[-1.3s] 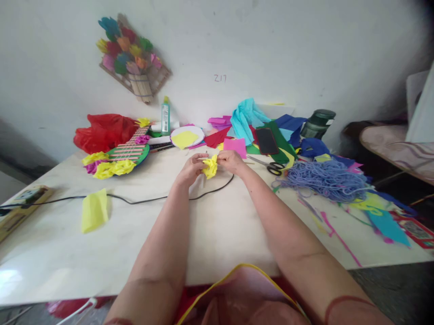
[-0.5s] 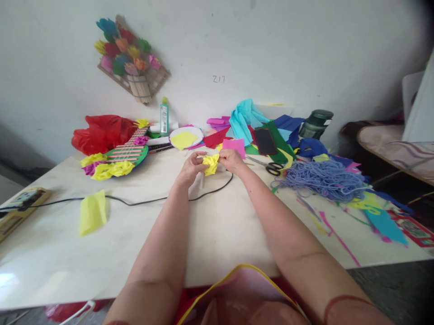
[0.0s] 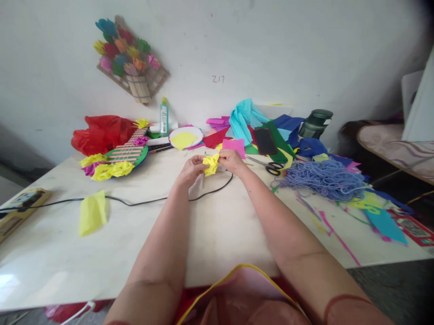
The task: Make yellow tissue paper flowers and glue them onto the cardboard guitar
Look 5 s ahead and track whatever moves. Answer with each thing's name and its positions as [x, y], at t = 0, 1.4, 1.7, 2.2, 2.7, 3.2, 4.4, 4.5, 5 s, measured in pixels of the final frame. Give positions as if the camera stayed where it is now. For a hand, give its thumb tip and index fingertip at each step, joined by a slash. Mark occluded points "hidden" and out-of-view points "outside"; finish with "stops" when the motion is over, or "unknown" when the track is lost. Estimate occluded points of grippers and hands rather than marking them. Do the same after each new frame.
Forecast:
right hand: [216, 159]/[220, 164] [216, 161]/[216, 164] [217, 164]/[212, 166] [216, 163]/[215, 166] [218, 160]/[218, 166] [217, 160]/[218, 164] [217, 160]/[212, 160] stops

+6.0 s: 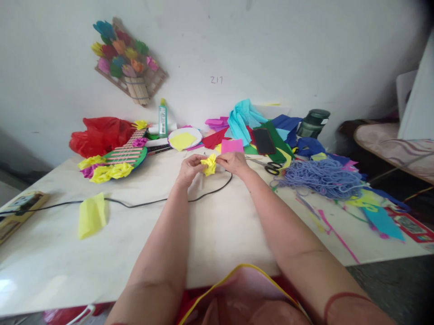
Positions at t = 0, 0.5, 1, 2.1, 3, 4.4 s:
yellow tissue paper flower: [210, 164] [205, 161] [199, 155] [196, 156] [196, 159] [194, 160]
white hot glue gun: [220, 169] [220, 169] [214, 167] hidden [219, 151] [216, 153]
left hand: [208, 166]/[207, 159] [205, 162]/[201, 155] [198, 159]/[195, 153] [194, 160]/[193, 153] stops
right hand: [216, 160]/[215, 161] [229, 159]/[229, 161] [217, 171]/[215, 163] unknown

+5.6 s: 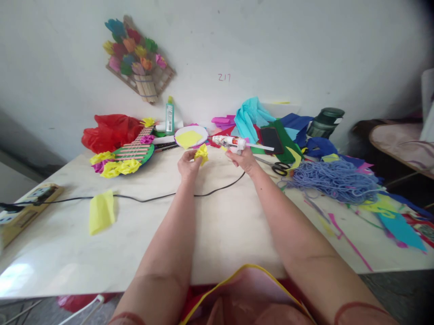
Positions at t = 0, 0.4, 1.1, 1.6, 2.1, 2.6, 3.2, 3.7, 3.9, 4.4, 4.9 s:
yellow tissue paper flower: [201, 153] [196, 152] [204, 153] [206, 155] [206, 158] [209, 158] [212, 159] [213, 161] [213, 162] stops
white hot glue gun: [231, 143] [232, 149] [218, 163] [225, 165] stops
left hand: [200, 157]/[196, 152] [196, 154]/[190, 149] [203, 156]/[196, 147] [205, 157]/[199, 148] [205, 158]/[199, 148] [209, 161]/[203, 146] [211, 163]/[206, 147] [212, 164]/[207, 148] [213, 165]/[209, 150] stops
right hand: [225, 153]/[229, 155] [228, 154]/[231, 150] [220, 168]/[216, 156] [238, 164]/[237, 161] [248, 164]/[245, 164] [235, 151]/[240, 158] [232, 155]/[235, 157] [230, 156]/[235, 158] stops

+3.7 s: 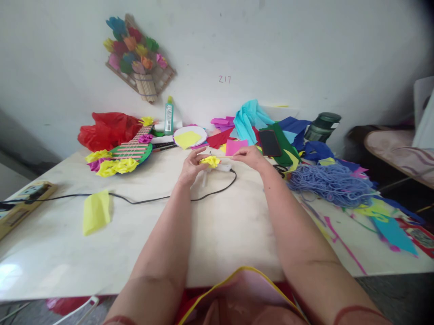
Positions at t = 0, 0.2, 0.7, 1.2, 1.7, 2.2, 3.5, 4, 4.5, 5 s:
left hand: [210, 165]/[206, 149] [211, 166]/[208, 150] [212, 168]/[210, 152] stops

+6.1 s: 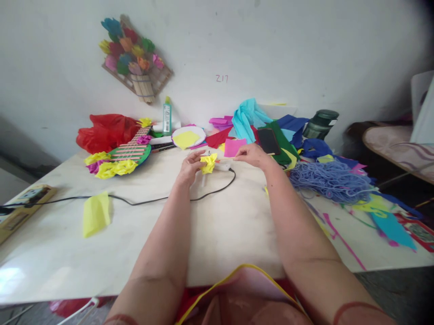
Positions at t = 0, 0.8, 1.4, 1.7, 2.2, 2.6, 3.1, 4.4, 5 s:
yellow tissue paper flower: [209, 163] [208, 159] [212, 161] [212, 162] [209, 161] [210, 162] [211, 165] [206, 170] [205, 172]
thin wooden stick: [226, 158] [219, 153] [219, 153] [219, 154] [217, 145] [218, 150] [219, 153] [218, 157] [216, 158]
left hand: [206, 164]/[206, 152] [207, 160]/[204, 150] [212, 164]/[211, 152] [213, 165]/[211, 156] [211, 163]/[208, 152] [212, 164]/[210, 154] [212, 167]/[212, 156] [209, 159]/[210, 161] [211, 162]/[211, 162]
right hand: [232, 159]/[237, 160] [215, 158]/[215, 156] [214, 162]/[212, 157] [214, 163]/[211, 156] [221, 148]/[221, 155] [218, 152]/[215, 152] [218, 156]/[212, 151] [215, 159]/[208, 156] [213, 161]/[205, 158]

